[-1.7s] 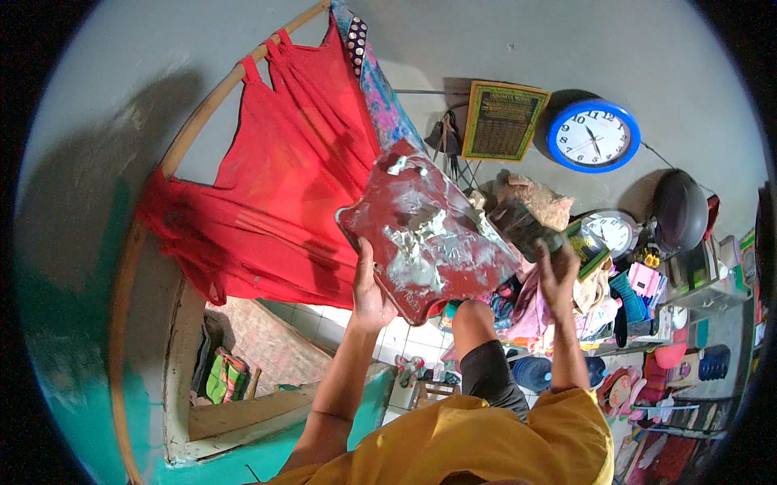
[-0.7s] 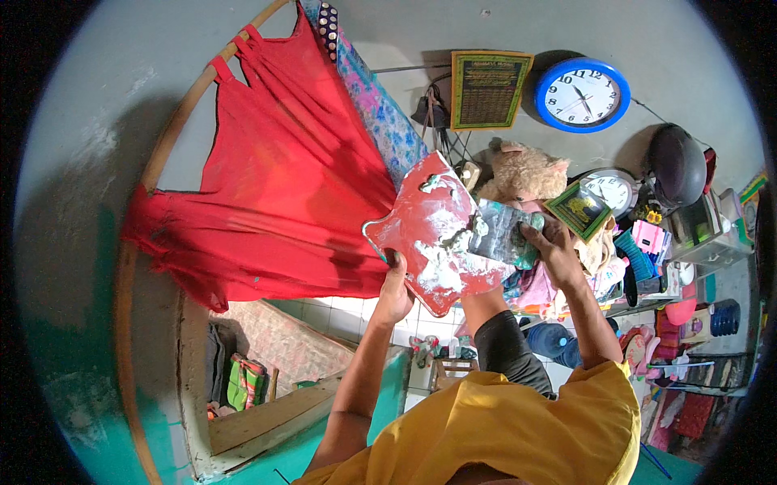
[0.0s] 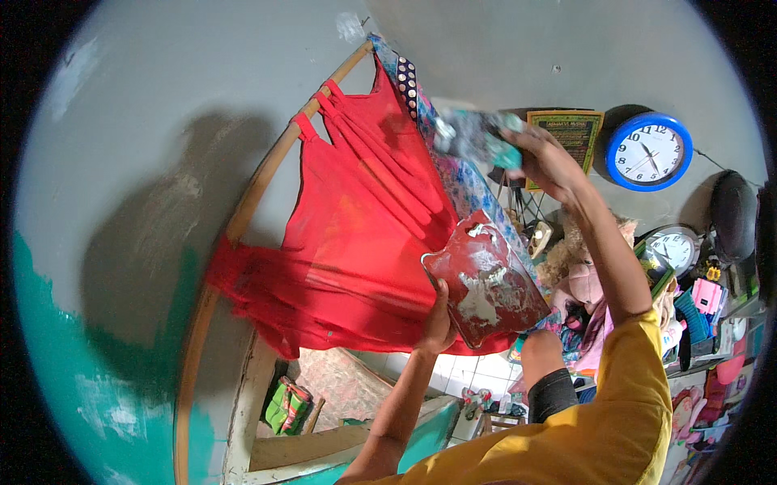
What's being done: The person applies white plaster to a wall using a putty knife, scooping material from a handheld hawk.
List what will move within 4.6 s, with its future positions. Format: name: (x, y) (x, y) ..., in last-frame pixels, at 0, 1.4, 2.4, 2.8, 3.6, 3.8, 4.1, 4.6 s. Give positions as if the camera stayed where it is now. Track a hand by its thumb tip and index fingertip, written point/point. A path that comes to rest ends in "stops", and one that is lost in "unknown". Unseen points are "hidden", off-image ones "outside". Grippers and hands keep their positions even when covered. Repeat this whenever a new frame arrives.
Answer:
red plaster board (hawk): (484, 281) (493, 292) (496, 287) (495, 286) (487, 279) (490, 269) (484, 265) (463, 270)
putty knife with green grip: (477, 137) (380, 56) (366, 46) (387, 52) (522, 150) (554, 244) (556, 267) (603, 262)
left hand: (436, 281)/(469, 277) (457, 297)/(481, 297) (465, 292)/(490, 294) (463, 288)/(489, 291) (447, 279)/(480, 275) (439, 267)/(472, 263) (425, 260)/(457, 252) (403, 275)/(437, 261)
right hand: (505, 132)/(494, 129) (394, 33)/(393, 43) (361, 20)/(369, 27) (382, 39)/(391, 30) (543, 161)/(540, 152) (569, 248)/(577, 244) (579, 280)/(584, 276) (620, 283)/(624, 267)

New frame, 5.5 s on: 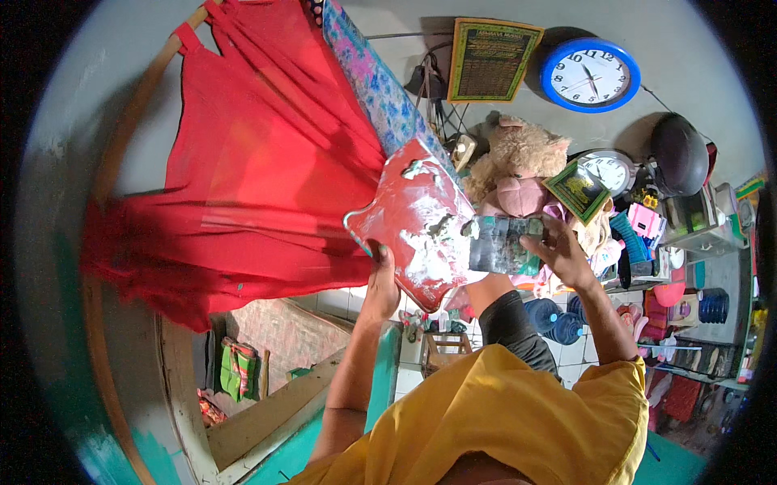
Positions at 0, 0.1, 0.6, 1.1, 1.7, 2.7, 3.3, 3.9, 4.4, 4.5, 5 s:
red plaster board (hawk): (416, 226) (421, 233) (421, 230) (411, 217) (407, 211) (414, 191) (409, 188) (413, 191) (436, 182) (431, 190) (432, 201)
putty knife with green grip: (505, 245) (507, 246) (491, 246) (488, 226) (476, 228) outside outside outside outside outside (510, 164)
left hand: (377, 246)/(397, 229) (376, 241)/(397, 231) (382, 228)/(404, 223) (370, 219)/(400, 209) (366, 216)/(386, 200) (365, 219)/(391, 190) (372, 210)/(398, 186) (381, 204)/(402, 184) (393, 204)/(417, 182) (390, 209)/(415, 186) (377, 217)/(416, 191)
right hand: (529, 243)/(534, 220) (536, 244)/(530, 214) (509, 234)/(497, 199) (529, 246)/(504, 205) (506, 247)/(495, 222) outside/(236, 21) outside/(239, 19) outside/(225, 10) outside outside (569, 160)/(551, 140)

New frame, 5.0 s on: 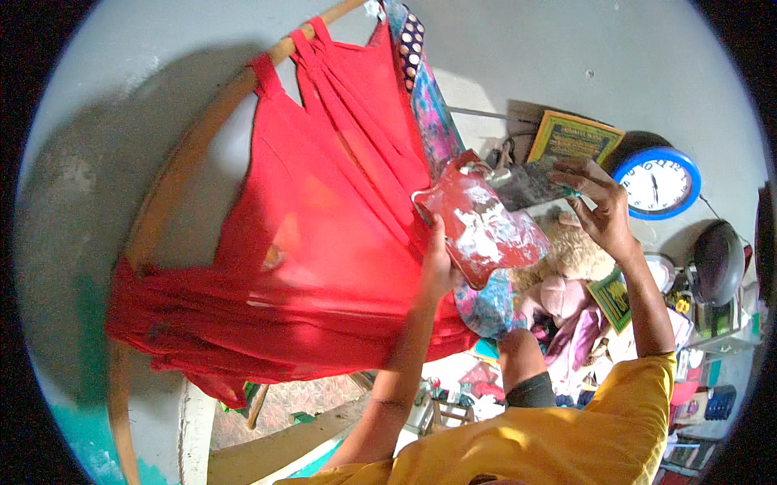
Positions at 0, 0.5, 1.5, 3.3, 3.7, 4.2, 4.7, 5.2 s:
red plaster board (hawk): (477, 222) (478, 204) (479, 208) (482, 213) (479, 214) (488, 221) (489, 223) (474, 271)
putty knife with green grip: (534, 184) (436, 21) (401, 7) (459, 15) (541, 160) (542, 221) (574, 230) (558, 120)
left hand: (434, 217)/(467, 213) (438, 204)/(465, 198) (440, 210)/(463, 204) (442, 213)/(468, 209) (433, 211)/(462, 206) (423, 205)/(468, 205) (422, 211)/(469, 208) (425, 264)/(455, 268)
right hand: (575, 189)/(561, 169) (472, 41)/(451, 19) (431, 11)/outside (491, 40)/(469, 20) (573, 164)/(572, 161) (562, 200)/(553, 202) (587, 219)/(576, 214) (569, 152)/(570, 115)

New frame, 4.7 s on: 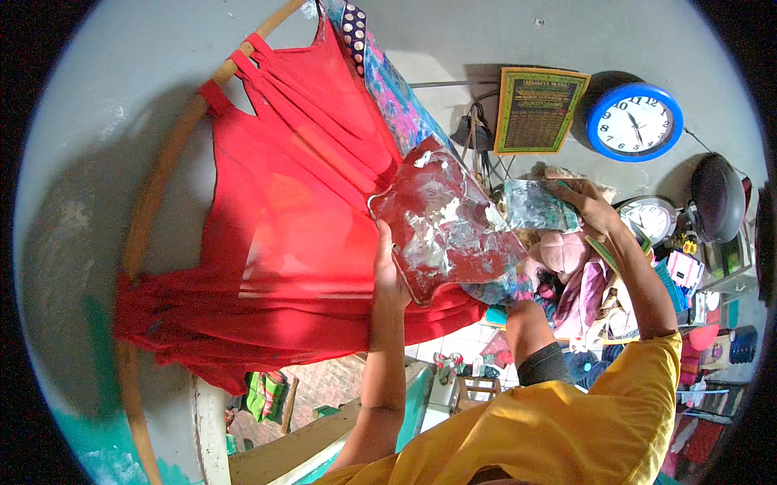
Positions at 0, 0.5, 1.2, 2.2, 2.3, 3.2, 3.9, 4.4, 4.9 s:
red plaster board (hawk): (442, 222) (445, 263) (456, 309) stops
putty knife with green grip: (541, 205) (495, 98) (338, 2) (313, 25) (311, 30) (325, 26) stops
left hand: (373, 225)/(418, 211) (394, 268)/(427, 262) (414, 315)/(439, 306) (415, 311)/(439, 306) (413, 312)/(438, 307) (417, 312)/(442, 308) stops
right hand: (553, 193)/(542, 185) (513, 133)/(510, 88) outside (319, 37)/(308, 16) (318, 44)/(305, 20) (327, 38)/(326, 14) (322, 38)/(317, 16) (324, 45)/(318, 22) (321, 37)/(319, 17)

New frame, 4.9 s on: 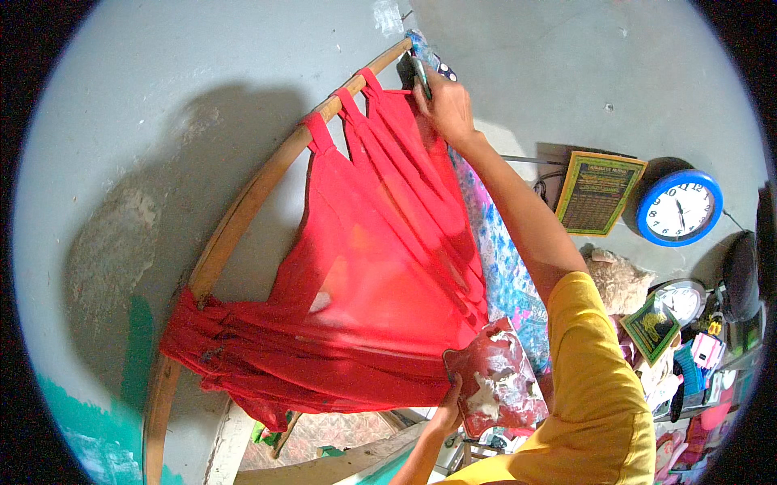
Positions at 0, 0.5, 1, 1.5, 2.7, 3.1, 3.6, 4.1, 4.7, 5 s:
red plaster board (hawk): (495, 380) (498, 380) (498, 380) (495, 382) (502, 369) (491, 354) (484, 384) (495, 423) (468, 448) (456, 459)
putty knife with green grip: (420, 75) (421, 75) (418, 83) (398, 78) (520, 153) (550, 352) (558, 394) (544, 381) (552, 396) (590, 368)
left hand: (457, 376)/(480, 377) (458, 376)/(481, 377) (459, 375)/(481, 375) (458, 377)/(476, 376) (464, 370)/(484, 364) (445, 357)/(483, 348) (436, 389)/(471, 376) (430, 421)/(466, 411) (403, 447)/(430, 429) (386, 456)/(422, 437)
right hand: (418, 86)/(419, 64) (421, 88)/(424, 66) (421, 99)/(417, 70) (398, 110)/(393, 77) (534, 147)/(533, 133) (566, 344)/(564, 297) (578, 382)/(581, 349) (565, 367)/(553, 347) (567, 385)/(563, 365) (607, 392)/(604, 370)

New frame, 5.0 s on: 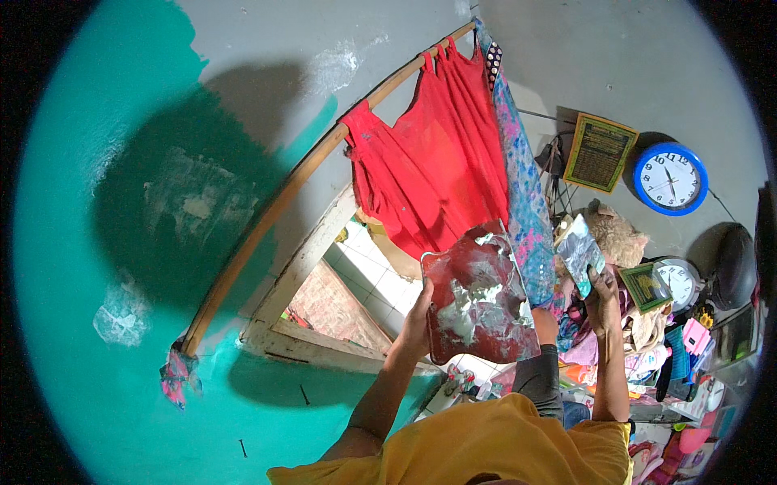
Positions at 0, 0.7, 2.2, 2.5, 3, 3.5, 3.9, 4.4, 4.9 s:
red plaster board (hawk): (478, 296) (459, 292) (480, 319) (497, 300) (504, 285) (518, 261) (571, 194) (582, 164) (582, 172)
putty knife with green grip: (580, 255) (515, 264) (559, 282) (556, 295) (563, 291) (573, 245) (604, 181) (624, 93) (623, 85)
left hand: (428, 280)/(454, 277) (404, 274)/(436, 261) (476, 270)/(493, 281) (477, 261)/(498, 270) (472, 255)/(497, 269) (482, 247)/(505, 248) (540, 182)/(557, 186) (552, 154)/(568, 157) (553, 161)/(569, 165)
right hand: (594, 275)/(592, 263) (536, 298)/(529, 264) (563, 262)/(555, 244) (562, 278)/(560, 257) (569, 272)/(564, 264) (596, 241)/(592, 227) (606, 207)/(616, 185) (633, 92)/(635, 101) (629, 81)/(634, 89)

